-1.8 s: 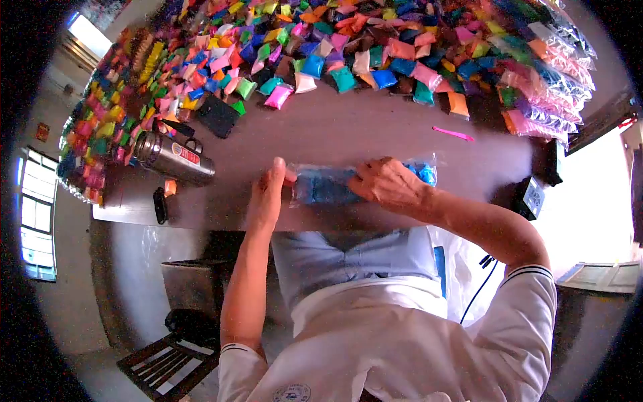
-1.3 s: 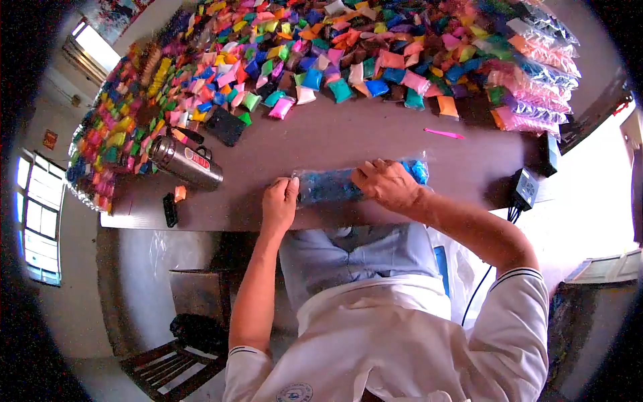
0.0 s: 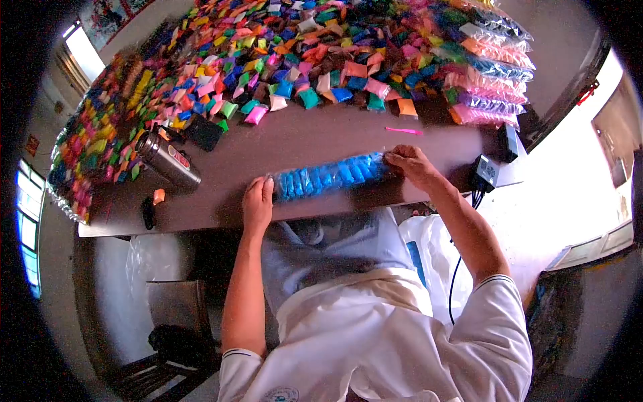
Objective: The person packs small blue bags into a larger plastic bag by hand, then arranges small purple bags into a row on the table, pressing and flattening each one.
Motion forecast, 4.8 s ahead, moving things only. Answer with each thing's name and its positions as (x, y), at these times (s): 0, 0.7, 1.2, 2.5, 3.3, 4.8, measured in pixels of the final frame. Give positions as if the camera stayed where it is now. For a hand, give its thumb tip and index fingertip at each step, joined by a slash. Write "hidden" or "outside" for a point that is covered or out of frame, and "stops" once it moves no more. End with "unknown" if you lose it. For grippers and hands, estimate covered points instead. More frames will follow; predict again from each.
clear plastic bag of blue packets: (332, 177) (329, 175) (329, 178) (328, 177) (325, 180) outside
left hand: (269, 180)/(266, 179) (271, 181)/(268, 180) (270, 186)/(267, 187) (340, 197)/(332, 199) (320, 198)/(314, 199) (265, 184)/(260, 191)
right hand: (388, 156)/(384, 160) (395, 161)/(398, 140) (357, 192)/(349, 175) (400, 159)/(399, 148) (341, 191)/(334, 177) outside

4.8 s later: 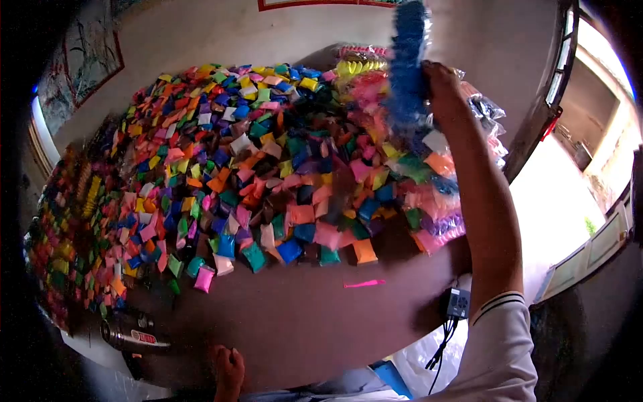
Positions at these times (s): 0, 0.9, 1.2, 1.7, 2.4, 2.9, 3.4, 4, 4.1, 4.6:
left hand: (234, 351)/(231, 356) (234, 355)/(231, 358) (232, 353)/(230, 358) (234, 345)/(230, 351) (239, 353)/(235, 357) (245, 357)/(241, 357) (248, 335)/(245, 345) (270, 312)/(269, 322) (272, 312)/(270, 322) (276, 318)/(272, 325)
right hand: (415, 77)/(416, 74) (412, 67)/(415, 64) (411, 65)/(415, 61) (410, 59)/(415, 58) (296, 294)/(293, 287) (292, 295)/(289, 286) (293, 296)/(287, 279) (291, 292)/(291, 282) (292, 291)/(292, 286) (295, 288)/(294, 283)

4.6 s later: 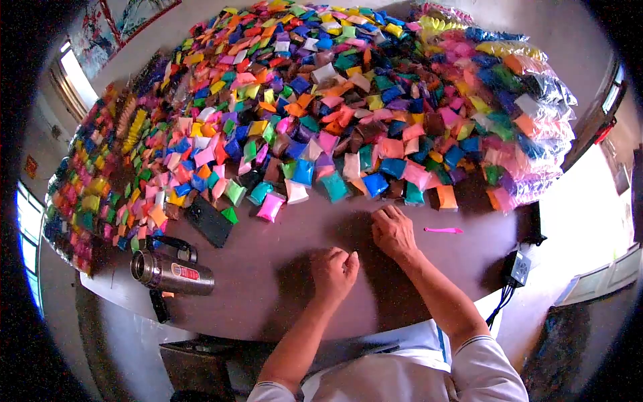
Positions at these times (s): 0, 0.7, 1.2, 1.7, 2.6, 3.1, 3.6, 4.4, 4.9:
small purple bag: (325, 164) (325, 164) (325, 164) (325, 164) (327, 161) (329, 159) (320, 154) (325, 159) (338, 186)
left hand: (354, 255)/(347, 263) (355, 254)/(346, 260) (363, 250)/(349, 259) (362, 248)/(350, 258) (355, 256)/(350, 255) (354, 256)/(346, 258) (351, 260)/(343, 261) (352, 257)/(346, 259) (339, 234)/(333, 241)
right hand: (378, 224)/(379, 218) (382, 218)/(382, 206) (378, 220)/(378, 209) (379, 218)/(379, 208) (323, 162)/(330, 153) (328, 163)/(334, 149) (323, 163)/(329, 141) (324, 163)/(332, 151) (338, 183)/(335, 180)

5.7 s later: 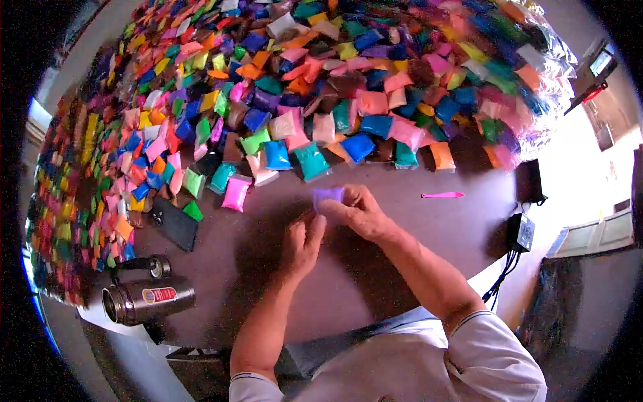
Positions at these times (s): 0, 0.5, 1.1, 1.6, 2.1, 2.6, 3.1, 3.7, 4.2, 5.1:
left hand: (322, 217)/(320, 208) (321, 219)/(321, 216) (319, 219)/(315, 223) (323, 220)/(321, 223) (319, 218)/(321, 229) (323, 220)/(323, 231) (315, 218)/(322, 233) (327, 225)/(330, 221) stops
right hand: (322, 205)/(323, 209) (320, 203)/(320, 216) (318, 212)/(322, 221) (323, 203)/(319, 210) (329, 199)/(320, 207) (327, 202)/(326, 215) (346, 191)/(323, 204) (320, 219)/(327, 210) (321, 207)/(322, 210) (319, 209)/(325, 219)

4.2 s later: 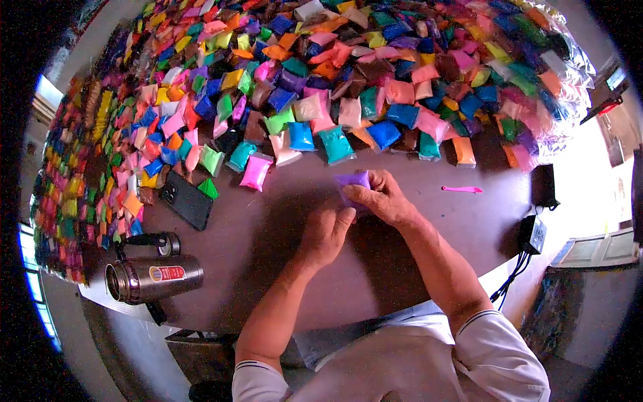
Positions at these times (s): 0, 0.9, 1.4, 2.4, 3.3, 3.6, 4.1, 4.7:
small purple bag: (353, 188) (355, 187) (355, 189) (359, 187) (355, 177) (293, 208) (249, 215) (249, 215)
left hand: (352, 207)/(350, 203) (348, 204)/(351, 204) (347, 205)/(347, 218) (345, 202)/(345, 222) (366, 223)/(358, 226) (365, 227)/(363, 215) (369, 226)/(362, 225) (366, 224)/(358, 226)
right hand: (347, 190)/(346, 193) (344, 192)/(349, 203) (351, 181)/(345, 200) (351, 178)/(346, 187) (358, 166)/(348, 167) (290, 206)/(291, 187) (250, 211)/(250, 196) (452, 129)/(451, 128)

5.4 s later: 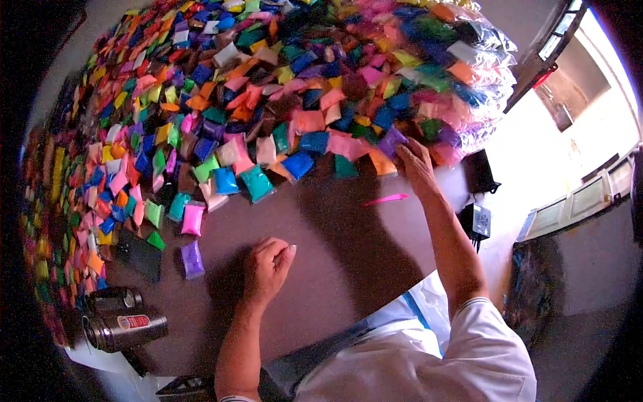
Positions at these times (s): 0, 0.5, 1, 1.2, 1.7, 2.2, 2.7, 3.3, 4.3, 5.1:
small purple bag: (391, 143) (280, 228) (288, 232) (282, 229) (286, 231) (291, 229) (291, 228) (292, 235) (304, 231) (284, 228)
left hand: (291, 246)/(285, 251) (282, 245)/(277, 237) (289, 247)/(287, 241) (282, 244)/(281, 243) (286, 245)/(283, 241) (287, 245)/(284, 244) (286, 244)/(285, 244) (285, 243)/(287, 249) (285, 244)/(281, 246) (283, 243)/(281, 241)
right hand: (399, 146)/(394, 142) (288, 228)/(279, 223) (285, 230)/(282, 231) (285, 227)/(285, 231) (289, 222)/(293, 237) (286, 239)/(285, 237) (287, 232)/(288, 236) (298, 238)/(282, 224) (303, 233)/(300, 214) (283, 240)/(283, 230)

